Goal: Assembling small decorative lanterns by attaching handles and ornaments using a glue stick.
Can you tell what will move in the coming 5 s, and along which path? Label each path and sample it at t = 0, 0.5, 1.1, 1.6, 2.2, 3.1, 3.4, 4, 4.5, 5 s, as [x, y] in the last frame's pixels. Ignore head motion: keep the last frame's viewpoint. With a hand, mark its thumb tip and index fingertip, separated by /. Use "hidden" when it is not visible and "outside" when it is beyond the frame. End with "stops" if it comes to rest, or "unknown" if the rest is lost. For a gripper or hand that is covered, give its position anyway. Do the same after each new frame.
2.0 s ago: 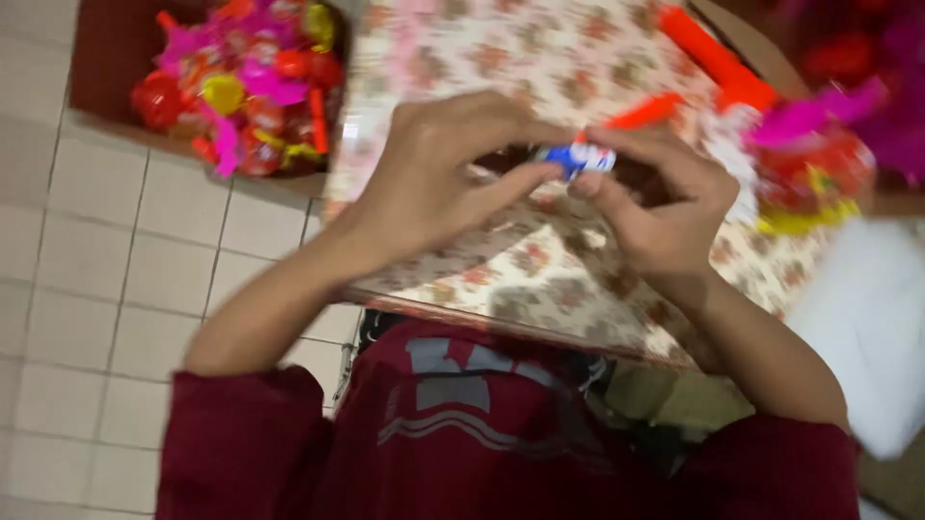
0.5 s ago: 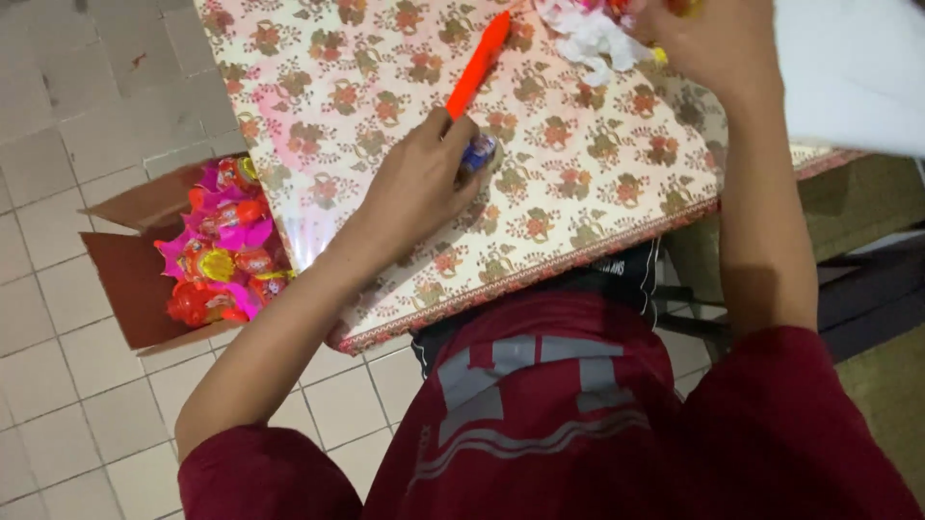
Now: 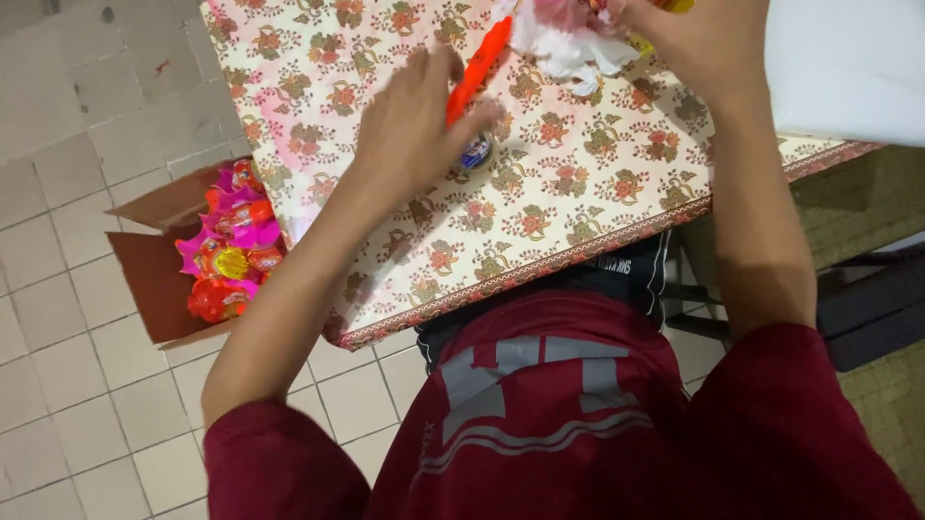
red lantern with pink canopy and yellow tassel: outside outside outside [139, 229] [160, 292] [214, 267] stops
orange lantern handle: [478, 69] outside [388, 2] [131, 262] [155, 307] [225, 319] stops
left hand: [501, 103]/[457, 82] outside [479, 44]/outside [148, 250]/[85, 234] [175, 283]/[142, 312] [188, 220]/[167, 206] [327, 58]/[328, 37] outside outside outside

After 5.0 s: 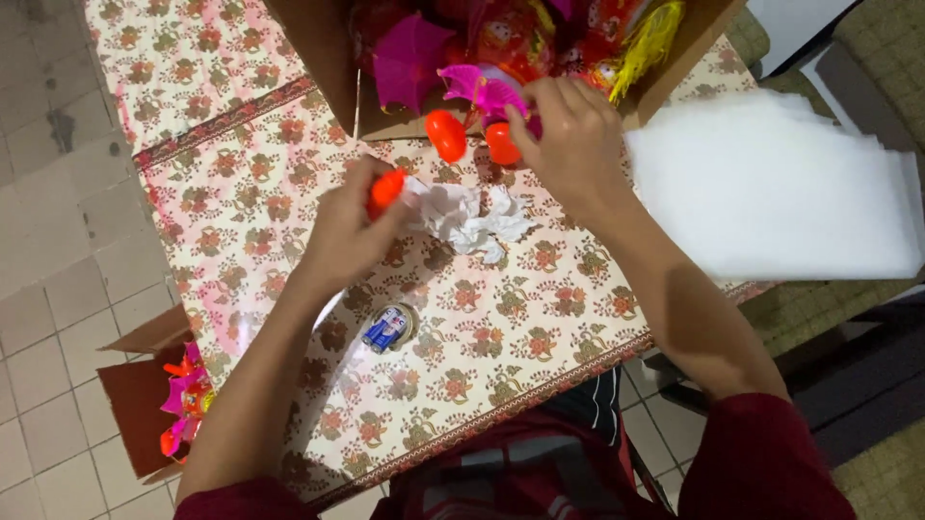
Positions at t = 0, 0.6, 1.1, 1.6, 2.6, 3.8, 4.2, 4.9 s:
red lantern with pink canopy and heart ornament: [509, 51] [470, 103] [455, 136] [439, 155] stops
orange lantern handle: [382, 194] [348, 198] [332, 239] [400, 254] [433, 269] [426, 263] [436, 266] [424, 262]
small orange handle cap: hidden hidden [345, 227] [405, 242] [452, 258] [458, 256] [462, 255] [443, 259]
left hand: [411, 195]/[397, 191] [367, 187]/[369, 172] [345, 247]/[325, 246] [400, 266]/[384, 240] [428, 301]/[419, 249] [408, 249]/[414, 239] [440, 274]/[414, 249] [418, 270]/[401, 251]
right hand: [516, 100]/[527, 101] [488, 177]/[497, 176] [497, 176]/[515, 162] [469, 180]/[473, 163] [460, 275]/[466, 241] [459, 280]/[464, 242] [468, 270]/[468, 240] [441, 267]/[447, 257]

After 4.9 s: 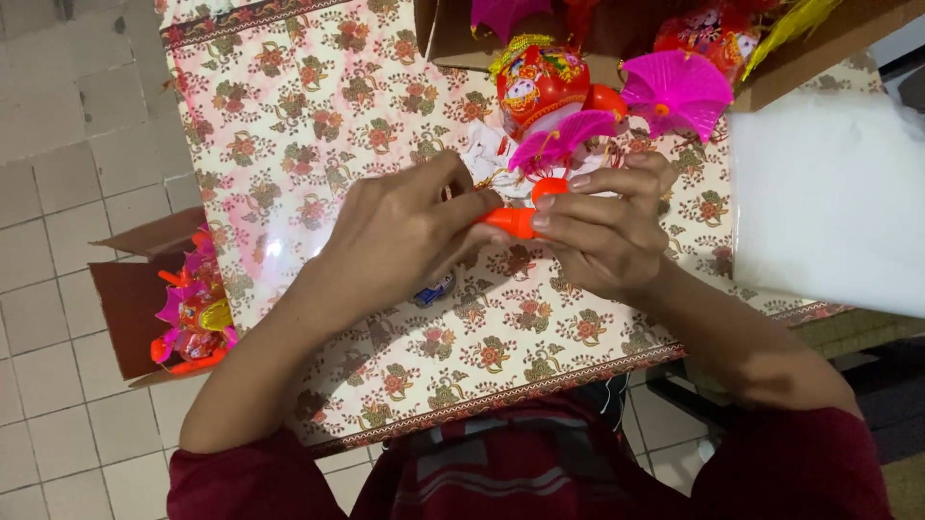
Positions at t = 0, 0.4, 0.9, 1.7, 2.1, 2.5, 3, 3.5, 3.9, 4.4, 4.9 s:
orange lantern handle: [499, 221] [449, 216] [442, 266] [436, 300] [467, 231] [443, 231] [456, 212] [478, 186] [493, 197] [494, 202] [496, 209]
small orange handle cap: [535, 224] [553, 205] hidden hidden hidden hidden hidden [479, 273] stops
blue and white AA battery: [429, 293] [429, 293] hidden hidden hidden hidden hidden [546, 163] [550, 185] [540, 209] [539, 179]
blue and white AA battery: [434, 290] [434, 290] hidden hidden hidden hidden hidden [550, 182] [557, 203] [537, 224] [552, 201]
left hand: [508, 231]/[486, 204] [470, 259]/[475, 207] [445, 299]/[482, 225] [427, 327]/[474, 253] [483, 273]/[467, 211] [441, 269]/[468, 201] [455, 235]/[473, 181] [474, 190]/[487, 160] [496, 207]/[504, 177] [497, 217]/[506, 180] [517, 229]/[518, 186]
right hand: [524, 232]/[540, 222] [546, 218]/[562, 204] [450, 252]/[461, 248] [482, 242]/[486, 229] [442, 280]/[405, 273] [437, 264]/[391, 268] [448, 305]/[423, 297] [573, 166]/[592, 142] [579, 187]/[578, 175] [557, 222]/[581, 215] [560, 186]/[561, 164]

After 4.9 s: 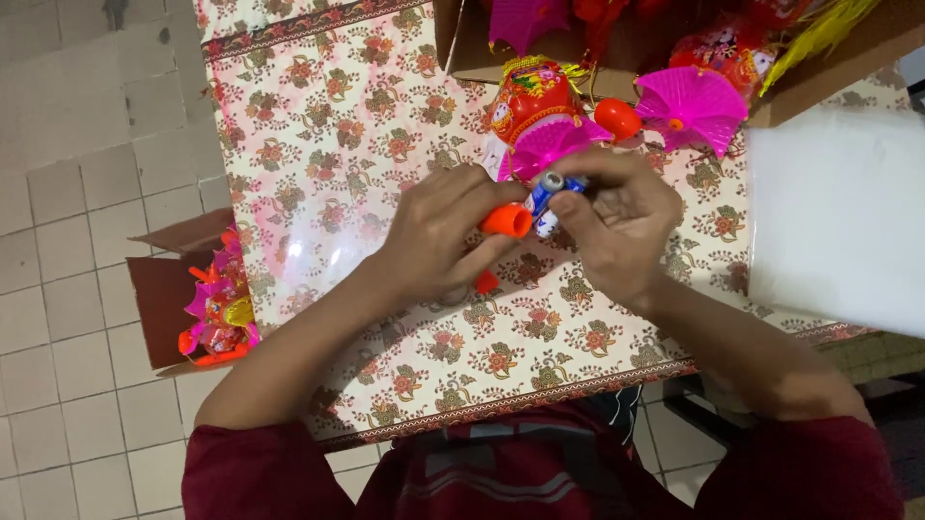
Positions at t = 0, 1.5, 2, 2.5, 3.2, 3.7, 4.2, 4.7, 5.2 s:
orange lantern handle: [503, 220] [504, 201] [515, 230] [485, 197] [516, 233] [383, 183] [413, 217] [439, 247] [449, 251]
small orange handle cap: [486, 282] [486, 282] [486, 282] [486, 282] [486, 282] [486, 282] [477, 287] [487, 252] [507, 258]
blue and white AA battery: [543, 192] [526, 199] [548, 240] hidden hidden hidden hidden hidden hidden
blue and white AA battery: [556, 214] [548, 221] [563, 201] [579, 180] [544, 238] [514, 240] [486, 243] [459, 245] [470, 244]
left hand: [522, 239]/[525, 198] [512, 221]/[520, 185] [530, 265]/[533, 206] [510, 219]/[508, 180] [536, 251]/[522, 217] [412, 184]/[420, 193] [474, 240]/[476, 230] [458, 262]/[455, 233] [469, 260]/[483, 240]
right hand: [565, 199]/[566, 178] [529, 223]/[554, 176] [543, 260]/[569, 253] [614, 154]/[640, 138] [554, 213]/[536, 226] [545, 213]/[531, 208] [487, 289]/[492, 278] [482, 269]/[473, 242] [487, 268]/[494, 227]

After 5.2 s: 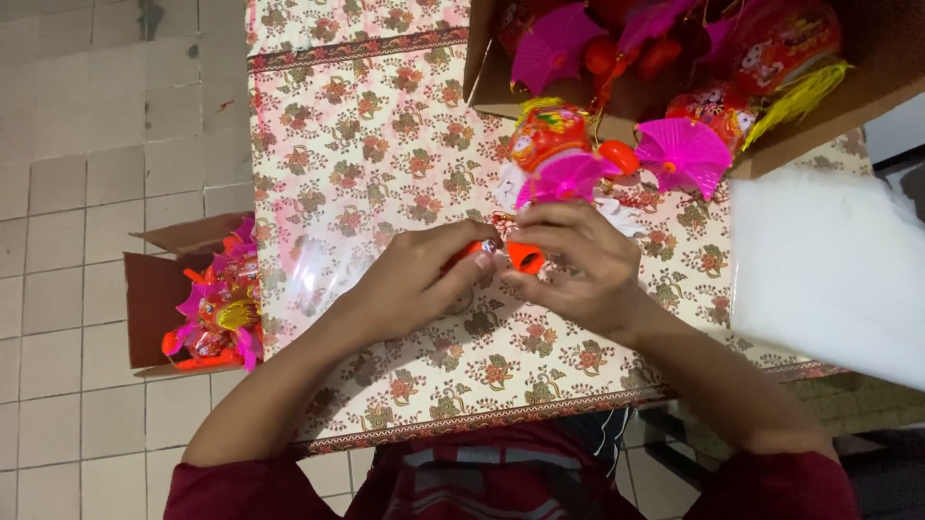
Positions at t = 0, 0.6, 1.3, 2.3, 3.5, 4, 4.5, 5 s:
orange lantern handle: [468, 251] [470, 261] [474, 280] [484, 247] [487, 244] [491, 239] [484, 241] [483, 236]
small orange handle cap: [525, 257] [524, 250] [496, 279] [515, 244] [524, 240] stops
left hand: [488, 259]/[499, 246] [477, 268]/[501, 242] [488, 291]/[491, 293] [476, 265]/[489, 234] [482, 255]/[484, 235] [482, 254]/[485, 225] [478, 263]/[472, 234] [475, 248]/[470, 228]
right hand: [502, 270]/[512, 232] [509, 268]/[508, 231] [500, 296]/[489, 277] [506, 260]/[504, 231] [518, 258]/[518, 231] [518, 252]/[519, 222] stops

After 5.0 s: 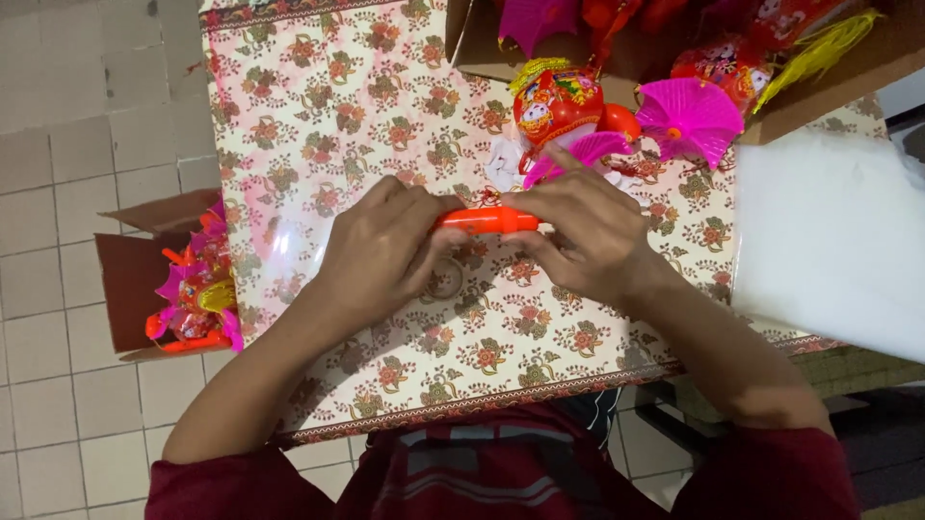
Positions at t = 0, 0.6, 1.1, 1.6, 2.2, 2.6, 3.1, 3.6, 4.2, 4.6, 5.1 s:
red lantern with pink canopy and heart ornament: [559, 108] [559, 108] [559, 108] [559, 108] [559, 108] [520, 147] [556, 124] [535, 172] [527, 190] [544, 183] [564, 144]
orange lantern handle: [470, 221] [464, 217] [463, 222] [466, 230] [457, 206] [379, 126] [366, 149] [363, 136] [356, 152] [366, 139] [368, 127]
small orange handle cap: [517, 220] [512, 217] [515, 223] [500, 231] [499, 202] [394, 88] [369, 84] [364, 77] [355, 92] [367, 80] [373, 89]
left hand: [461, 235]/[455, 211] [456, 227]/[457, 206] [458, 230]/[452, 206] [462, 241]/[455, 222] [443, 212]/[438, 183] [341, 129]/[380, 117] [358, 158]/[383, 116] [347, 145]/[380, 121] [347, 151]/[378, 119] [357, 150]/[373, 106] [364, 141]/[379, 119]
right hand: [504, 239]/[506, 203] [503, 232]/[505, 202] [502, 239]/[504, 207] [495, 245]/[496, 228] [523, 262]/[510, 189] [557, 174]/[527, 116] [507, 178]/[567, 75] [559, 154]/[535, 154] [581, 141]/[507, 149] [611, 131]/[537, 138] [534, 194]/[587, 92]

